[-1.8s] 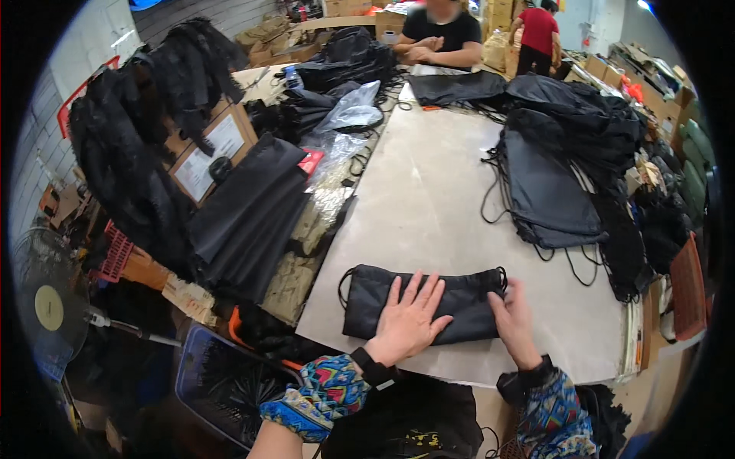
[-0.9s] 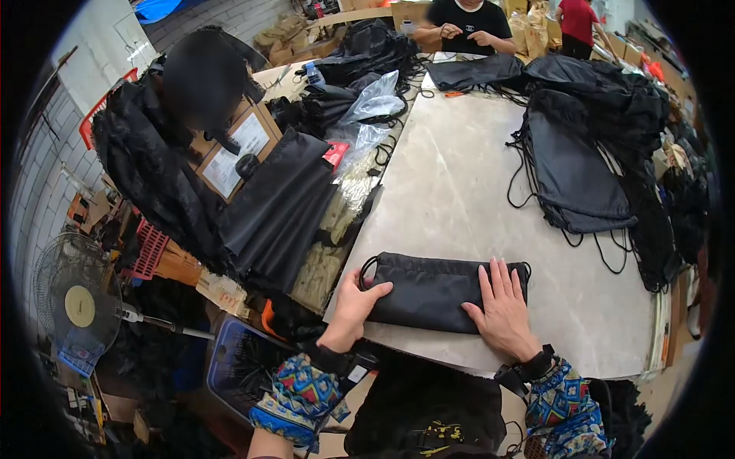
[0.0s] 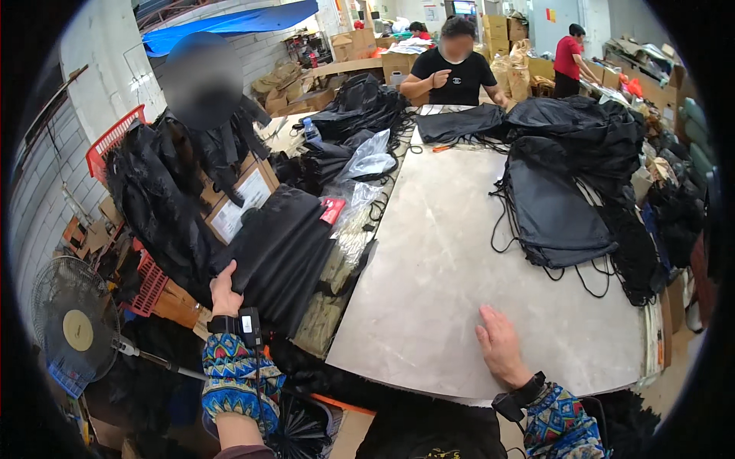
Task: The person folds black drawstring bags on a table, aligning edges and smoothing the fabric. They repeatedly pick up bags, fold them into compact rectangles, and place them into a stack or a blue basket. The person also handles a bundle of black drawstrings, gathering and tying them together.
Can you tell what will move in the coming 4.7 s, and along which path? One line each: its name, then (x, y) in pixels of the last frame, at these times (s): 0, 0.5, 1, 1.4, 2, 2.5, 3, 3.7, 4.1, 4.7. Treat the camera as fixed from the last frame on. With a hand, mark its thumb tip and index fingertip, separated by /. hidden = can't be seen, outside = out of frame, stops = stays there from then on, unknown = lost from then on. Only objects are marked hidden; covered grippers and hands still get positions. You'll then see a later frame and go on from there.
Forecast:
black drawstring bag: (555, 207) (555, 207) (544, 218) (463, 353) (457, 350) (463, 335) (470, 341) (453, 331) stops
left hand: (232, 259)/(231, 259) (213, 270)/(192, 269) (350, 267)/(342, 241) (464, 346)/(468, 313) (424, 269)/(426, 260) (403, 280)/(401, 288) (323, 376)/(354, 375) (442, 303)/(438, 273) (446, 286)/(437, 263) (441, 320)/(435, 313)
right hand: (478, 331)/(483, 310) (527, 253)/(534, 231) (524, 275)/(519, 268) (472, 309)/(478, 290) (462, 317)/(471, 293) (461, 315)/(462, 291) (461, 301)/(459, 279) (562, 287)/(559, 285) (520, 291)/(521, 297) (483, 312)/(488, 307)

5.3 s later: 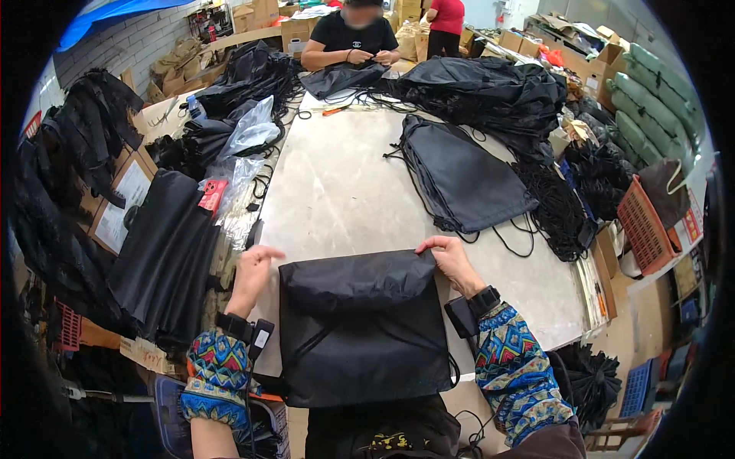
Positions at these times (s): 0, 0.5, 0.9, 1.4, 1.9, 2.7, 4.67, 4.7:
black drawstring bag: (363, 325) (360, 323) (361, 327) (363, 332) (359, 317) (350, 298) (269, 263) (269, 263)
black drawstring bag: (465, 178) (465, 178) (465, 178) (465, 178) (465, 178) (465, 178) (426, 270) (426, 272)
left hand: (281, 261)/(287, 246) (346, 258)/(349, 239) (334, 293)/(366, 271) (349, 334)/(386, 315) (304, 309)/(321, 293) (304, 305)/(298, 285) (398, 322)/(404, 291) (399, 333)/(408, 303)
right hand: (423, 255)/(418, 252) (418, 306)/(402, 290) (383, 315)/(363, 299) (455, 372)/(418, 356) (411, 301)/(406, 295) (416, 277)/(418, 276) (431, 294)/(423, 279) (424, 293)/(417, 277)

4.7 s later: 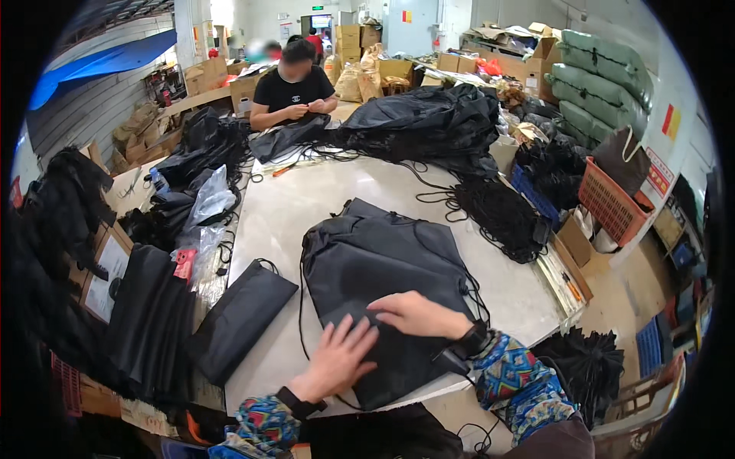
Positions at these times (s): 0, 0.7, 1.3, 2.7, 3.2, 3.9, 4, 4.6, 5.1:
black drawstring bag: (385, 305) (383, 330) (379, 344) (366, 359) (367, 358) (362, 355) (365, 354) (353, 353) (358, 352)
black drawstring bag: (404, 227) (398, 241) (379, 250) (425, 249) stops
left hand: (369, 365)/(371, 337) (382, 343)/(378, 319) (379, 349)/(372, 316) (377, 357)/(374, 330) (369, 337)/(358, 316) (315, 311)/(309, 298) (312, 314)/(308, 305) (301, 309)/(297, 298) (232, 344)/(234, 357)
right hand: (381, 325)/(374, 312) (399, 277)/(403, 261) (411, 276)/(414, 261) (413, 282)/(403, 268) (415, 283)/(414, 281) (410, 279)/(410, 278) (412, 278)/(413, 277) (361, 333)/(347, 314) (346, 335)/(351, 295)

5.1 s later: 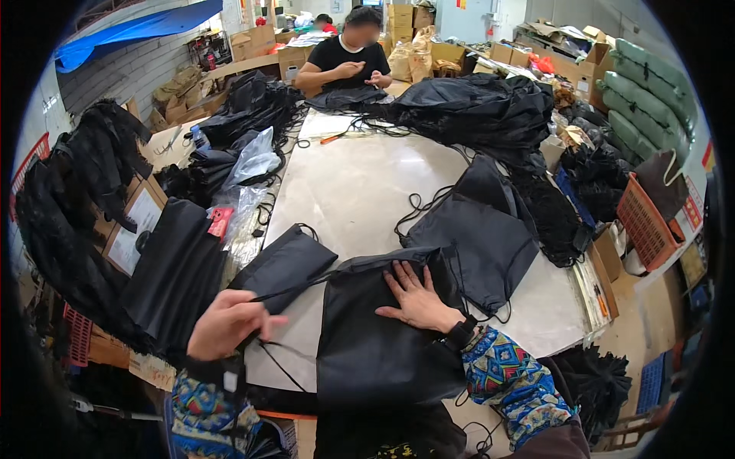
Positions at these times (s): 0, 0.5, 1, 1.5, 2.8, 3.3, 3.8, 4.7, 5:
black drawstring bag: (388, 330) (394, 340) (396, 327) (397, 314) (398, 342) (387, 340) (393, 349) (384, 346) (377, 343)
left hand: (264, 307)/(263, 321) (375, 318)/(371, 316) (378, 295)/(371, 267) (376, 272)/(359, 256) (367, 315)/(363, 277) (355, 296)/(380, 271) (379, 345)/(400, 325) (314, 382)/(331, 342) (323, 367)/(319, 342)
right hand: (378, 312)/(389, 272) (378, 298)/(372, 280) (432, 252)/(436, 257) (433, 295)/(433, 283) (451, 264)/(442, 259) (401, 347)/(381, 333) (472, 353)/(453, 338) (451, 339)/(439, 343) (454, 332)/(444, 331)

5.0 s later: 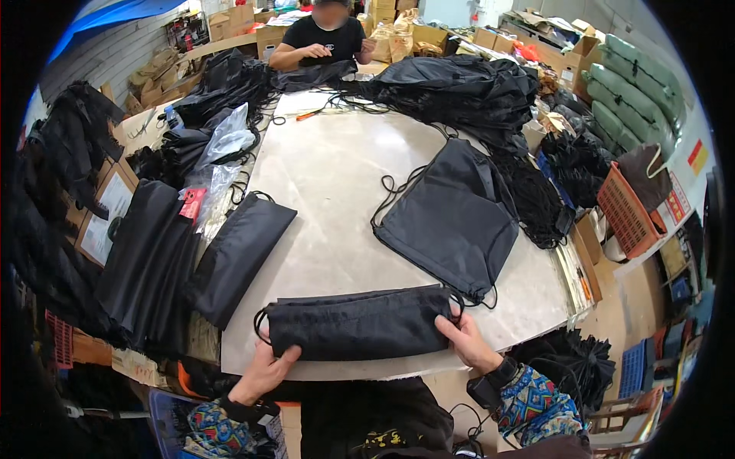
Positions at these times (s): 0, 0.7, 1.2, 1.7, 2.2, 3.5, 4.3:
black drawstring bag: (359, 326) (360, 324) (357, 325) (359, 327) (228, 245) stops
black drawstring bag: (451, 223) (451, 223) (451, 223) (451, 223) (451, 223) (391, 287) (400, 305)
left hand: (304, 353)/(298, 326) (396, 344)/(394, 312) (382, 338)/(367, 301) (330, 310)/(324, 296) (202, 252)/(191, 242) (378, 396)/(379, 366) (349, 232)/(333, 235)
right hand: (438, 314)/(427, 313) (429, 308)/(428, 304) (391, 340)/(399, 307) (403, 337)/(407, 305) (404, 325)/(401, 303) (386, 245)/(397, 220) (369, 268)/(376, 238)

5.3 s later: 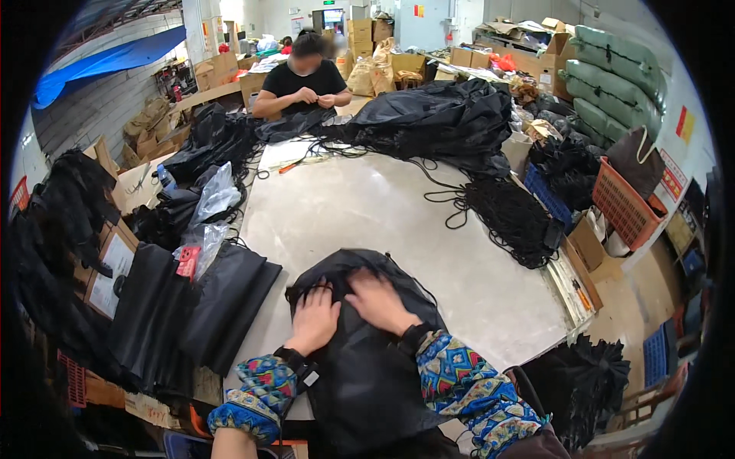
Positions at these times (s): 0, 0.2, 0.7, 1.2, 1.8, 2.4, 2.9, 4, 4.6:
black drawstring bag: (370, 347) (373, 345) (368, 344) (364, 333) (356, 329) (358, 331) (362, 344) (365, 384) (362, 359)
left hand: (337, 303)/(328, 285) (338, 301)/(330, 282) (377, 330)/(369, 297) (373, 338)/(369, 303) (309, 353)/(302, 340) (352, 346)/(351, 338) (286, 305)/(288, 299) (358, 390)/(386, 375) (308, 388)/(310, 376)
right hand: (355, 293)/(357, 278) (378, 282)/(383, 265) (384, 264)/(388, 238) (493, 240)/(486, 240) (399, 353)/(411, 337) (368, 336)/(375, 329) (420, 276)/(412, 269) (438, 407)/(412, 399) (419, 340)/(413, 341)

